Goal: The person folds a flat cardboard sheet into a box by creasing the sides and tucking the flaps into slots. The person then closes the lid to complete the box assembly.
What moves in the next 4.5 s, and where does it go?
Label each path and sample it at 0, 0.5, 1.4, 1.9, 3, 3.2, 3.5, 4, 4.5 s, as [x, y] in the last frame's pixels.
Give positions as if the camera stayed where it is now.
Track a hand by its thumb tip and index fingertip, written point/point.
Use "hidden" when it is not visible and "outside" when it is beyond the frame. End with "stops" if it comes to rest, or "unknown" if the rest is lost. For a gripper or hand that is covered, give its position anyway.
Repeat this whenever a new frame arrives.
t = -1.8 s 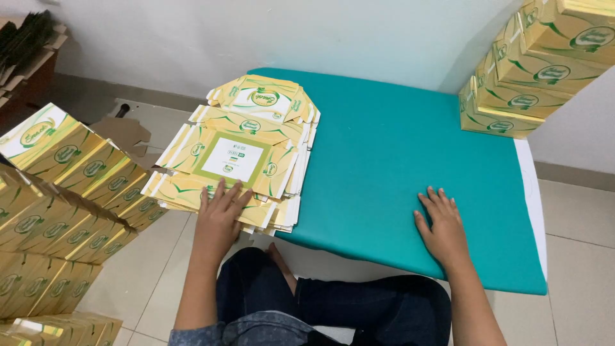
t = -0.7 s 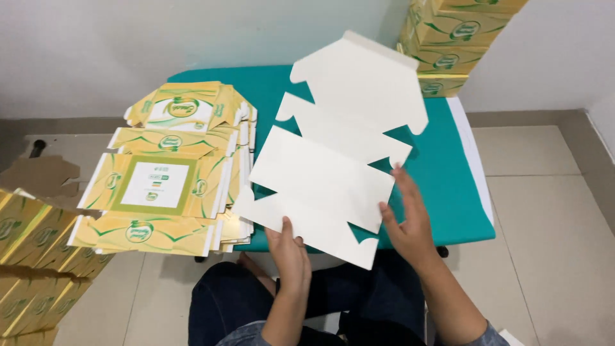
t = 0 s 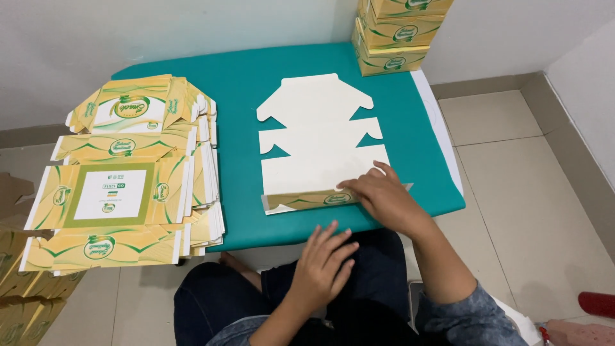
yellow and white cardboard box sheet: [322, 146] [320, 145] [320, 145] [320, 145] [326, 166] [324, 164] [321, 161] [322, 170] [327, 174]
left hand: [352, 260]/[357, 246] [345, 240]/[325, 198] [320, 231]/[300, 200] [358, 245]/[343, 195] [312, 215]/[318, 200] [343, 217]/[333, 183] [350, 216]/[326, 177] [352, 232]/[333, 190] [352, 238]/[330, 195]
right hand: [355, 192]/[339, 187] [328, 218]/[323, 193] [315, 228]/[311, 199] [347, 215]/[342, 190] [363, 185]/[351, 171] [352, 151]/[337, 138] [339, 150]/[328, 137] [325, 153]/[327, 153] [327, 162]/[326, 144]

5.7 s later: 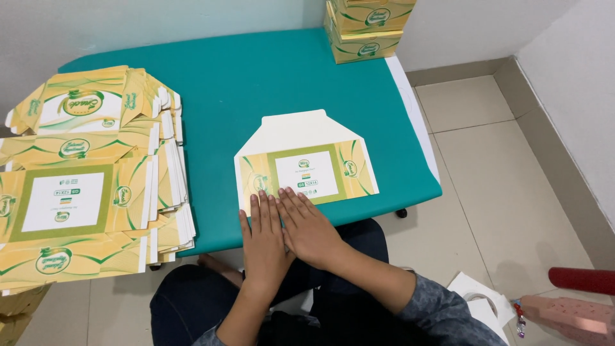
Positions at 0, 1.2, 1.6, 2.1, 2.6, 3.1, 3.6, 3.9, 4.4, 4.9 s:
yellow and white cardboard box sheet: [304, 164] [303, 163] [304, 163] [303, 164] [309, 194] [313, 168] [312, 162] [308, 162] stops
left hand: [294, 233]/[273, 196] [301, 241]/[273, 196] [302, 239]/[273, 196] [300, 243]/[273, 197] [267, 218]/[211, 184] [262, 201]/[268, 205] [257, 191]/[226, 176] [326, 236]/[304, 201] [325, 243]/[306, 199] [319, 241]/[304, 197]
right hand: [280, 229]/[274, 199] [299, 222]/[292, 197] [349, 202]/[356, 179] [319, 185]/[315, 164] [326, 187]/[321, 172] [316, 140]/[313, 114] [302, 208]/[296, 184] [305, 209]/[296, 187] [359, 210]/[361, 189] [314, 225]/[311, 200]

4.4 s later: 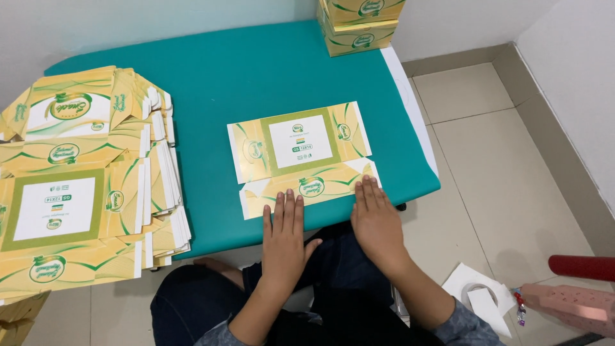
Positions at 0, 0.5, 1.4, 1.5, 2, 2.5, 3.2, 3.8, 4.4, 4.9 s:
yellow and white cardboard box sheet: [303, 158] [301, 157] [303, 157] [302, 157] [303, 158] [301, 158] [301, 145] [352, 122] [331, 145] [315, 150]
left hand: [322, 240]/[301, 197] [316, 238]/[300, 195] [316, 236]/[300, 196] [317, 236]/[300, 196] [313, 236]/[301, 198] [287, 249]/[262, 208] [288, 250]/[263, 209] [291, 249]/[261, 210] [288, 205]/[302, 189] [237, 225]/[243, 208]
right hand: [356, 206]/[358, 185] [311, 222]/[306, 198] [302, 222]/[302, 202] [307, 221]/[302, 199] [306, 231]/[302, 203] [352, 219]/[357, 186] [356, 119]/[352, 114] [345, 165]/[327, 159] [301, 223]/[295, 199] [303, 219]/[296, 198]

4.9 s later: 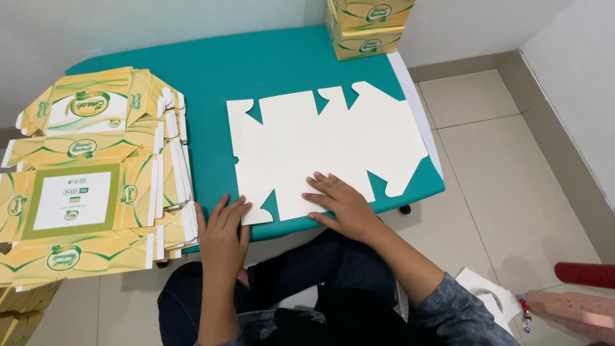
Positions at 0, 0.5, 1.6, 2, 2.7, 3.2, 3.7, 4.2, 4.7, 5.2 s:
yellow and white cardboard box sheet: [322, 149] [315, 151] [316, 147] [315, 148] [315, 150] [312, 144] stops
left hand: [244, 220]/[251, 204] [243, 219]/[243, 207] [263, 215]/[255, 193] [266, 218]/[256, 194] [296, 226]/[265, 193] [296, 238]/[266, 192] [313, 228]/[274, 189] [329, 236]/[297, 180] stops
right hand: [308, 216]/[302, 195] [303, 222]/[298, 199] [265, 211]/[257, 197] [266, 213]/[257, 199] [302, 225]/[290, 193] [304, 175]/[303, 159] [309, 160]/[310, 154] [305, 191]/[295, 176] [302, 195]/[296, 179] [329, 188]/[321, 174]

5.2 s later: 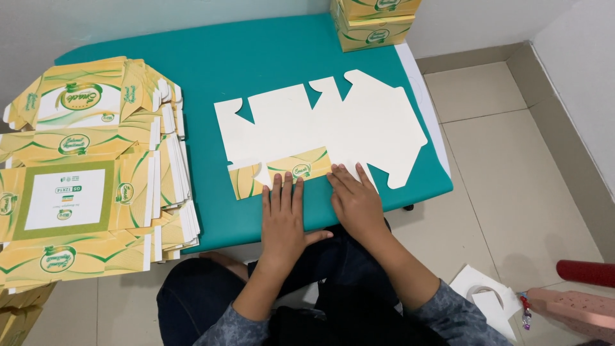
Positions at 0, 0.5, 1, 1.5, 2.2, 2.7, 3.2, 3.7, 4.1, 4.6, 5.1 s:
yellow and white cardboard box sheet: [316, 138] [316, 140] [316, 140] [327, 150] [325, 149] [326, 148] [327, 146] [325, 148] [325, 146] [324, 146] [322, 134]
left hand: [334, 238]/[302, 180] [331, 239]/[303, 180] [331, 236]/[302, 180] [332, 241]/[299, 189] [360, 229]/[339, 182] [352, 224]/[335, 181] [350, 223]/[337, 180] [360, 223]/[356, 179] [366, 229]/[357, 179] [367, 234]/[370, 178] [368, 218]/[356, 175]
right hand: [334, 188]/[326, 173] [309, 191]/[302, 175] [356, 203]/[359, 168] [356, 192]/[355, 187] [353, 203]/[349, 185] [339, 194]/[337, 181] [339, 200]/[338, 184] [409, 202]/[401, 182] [389, 177]/[384, 165] [413, 189]/[408, 168] [399, 182]/[405, 160]

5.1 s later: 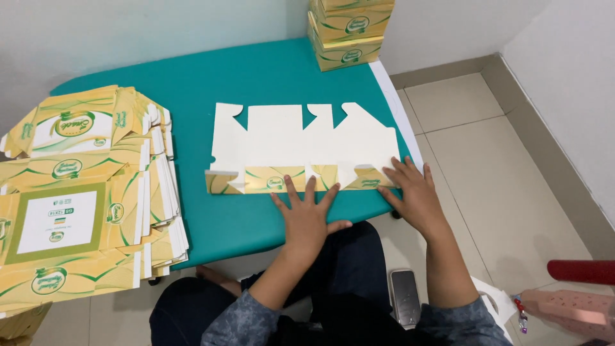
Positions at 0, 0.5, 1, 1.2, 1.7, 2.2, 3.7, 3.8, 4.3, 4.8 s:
yellow and white cardboard box sheet: [304, 149] [270, 139] [273, 137] [281, 138] [291, 141] [290, 141] [325, 173] [324, 171] [317, 167] [317, 167]
left hand: [351, 227]/[337, 185] [291, 219]/[268, 191] [322, 238]/[291, 200] [308, 232]/[285, 210] [277, 228]/[278, 225] [275, 228]/[277, 224] [236, 220]/[228, 215] [242, 219]/[238, 207] [236, 219]/[232, 204] [244, 230]/[238, 213]
right hand: [379, 190]/[383, 170] [295, 220]/[294, 215] [328, 213]/[325, 208] [305, 229]/[304, 226] [287, 237]/[284, 222] [317, 234]/[308, 219] [299, 252]/[294, 244] [282, 242]/[276, 237] [260, 200]/[252, 177] [255, 228]/[246, 207]

